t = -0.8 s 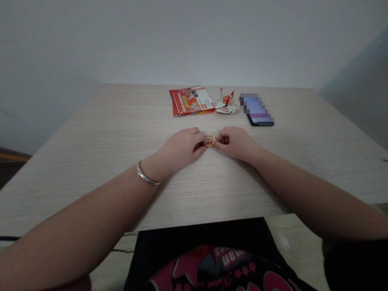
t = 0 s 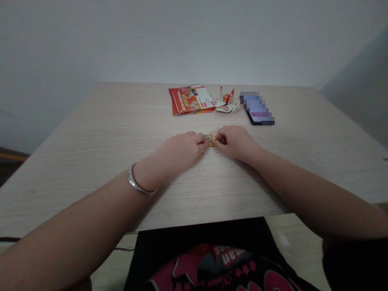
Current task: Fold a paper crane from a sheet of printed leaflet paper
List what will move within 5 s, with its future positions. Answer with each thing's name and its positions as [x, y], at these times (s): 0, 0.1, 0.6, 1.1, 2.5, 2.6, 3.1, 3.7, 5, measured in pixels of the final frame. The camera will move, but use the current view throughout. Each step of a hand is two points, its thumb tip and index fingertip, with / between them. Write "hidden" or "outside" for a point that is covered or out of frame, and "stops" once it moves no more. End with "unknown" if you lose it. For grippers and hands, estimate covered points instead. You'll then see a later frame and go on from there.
right hand: [214, 141]/[217, 145] [214, 141]/[217, 145] [215, 142]/[218, 145] [214, 142]/[217, 144] [222, 148]/[216, 150] [223, 147]/[215, 149] [225, 147]/[220, 150] [218, 148]/[215, 149] [219, 152]/[213, 154]

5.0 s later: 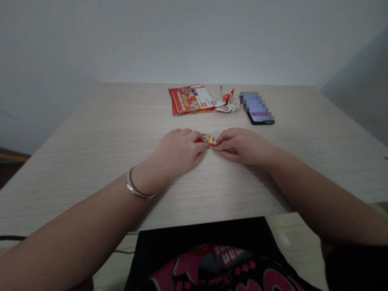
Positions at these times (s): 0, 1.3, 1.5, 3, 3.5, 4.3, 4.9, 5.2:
right hand: [219, 152]/[213, 154] [215, 148]/[214, 150] [215, 149]/[216, 149] [213, 145]/[217, 149] [214, 145]/[218, 148] [214, 144]/[220, 149] [214, 143]/[219, 147] [217, 148]/[214, 148]

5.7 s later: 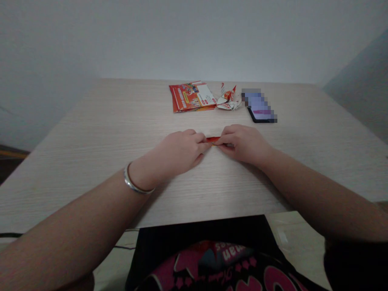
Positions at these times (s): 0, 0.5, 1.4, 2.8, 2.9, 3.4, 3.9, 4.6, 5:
left hand: [202, 154]/[206, 148] [205, 153]/[209, 146] [204, 150]/[203, 147] [203, 147]/[197, 148] [204, 145]/[197, 148] [204, 141]/[201, 144] [204, 138]/[204, 141] [205, 140]/[204, 140] [205, 143]/[204, 143]
right hand: [219, 145]/[216, 147] [220, 143]/[219, 144] [222, 146]/[221, 147] [221, 143]/[217, 139] [217, 145]/[214, 143] [216, 140]/[216, 141] [215, 136]/[212, 138] [214, 139]/[212, 138] [214, 143]/[211, 142]

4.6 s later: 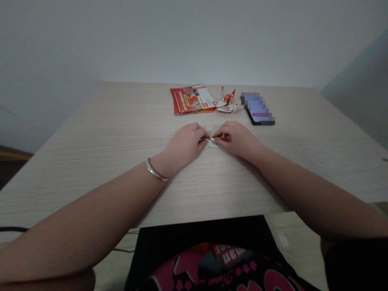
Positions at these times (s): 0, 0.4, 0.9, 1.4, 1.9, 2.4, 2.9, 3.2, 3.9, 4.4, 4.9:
left hand: [207, 141]/[206, 141] [207, 143]/[206, 144] [202, 145]/[203, 145] [204, 143]/[203, 145] [202, 143]/[200, 146] [200, 142]/[198, 146] [200, 143]/[199, 145] [202, 141]/[206, 139] [200, 142]/[198, 144] [204, 142]/[201, 145] [208, 144]/[207, 143]
right hand: [215, 140]/[213, 139] [215, 143]/[212, 142] [216, 145]/[214, 144] [213, 146]/[213, 145] [220, 144]/[219, 145] [230, 143]/[228, 143] [225, 141]/[223, 142] [220, 140]/[215, 135] [216, 141]/[213, 143] [217, 142]/[213, 140] [218, 134]/[216, 138]

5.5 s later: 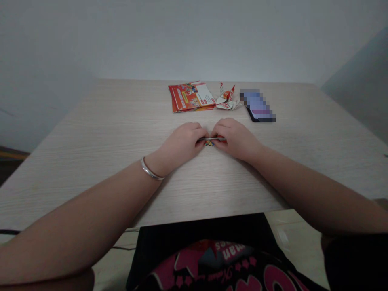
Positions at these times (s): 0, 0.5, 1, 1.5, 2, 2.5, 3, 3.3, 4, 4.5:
red and white folded leaflet paper: [209, 141] [210, 141] [211, 140] [213, 139] [213, 134] [217, 134] [217, 134] [214, 140] [213, 142] [211, 141]
left hand: [203, 140]/[205, 142] [202, 140]/[205, 142] [204, 141]/[205, 144] [205, 146]/[206, 146] [209, 149]/[211, 141] [214, 157]/[214, 140] [214, 155]/[216, 140] [210, 145]/[214, 142] [206, 144]/[211, 143] [205, 146]/[207, 144]
right hand: [213, 140]/[212, 142] [211, 142]/[211, 142] [215, 139]/[215, 140] [222, 142]/[220, 143] [218, 137]/[218, 137] [230, 132]/[228, 135] [231, 133]/[224, 134] [227, 132]/[220, 128] [221, 139]/[218, 142] [219, 140]/[217, 143]

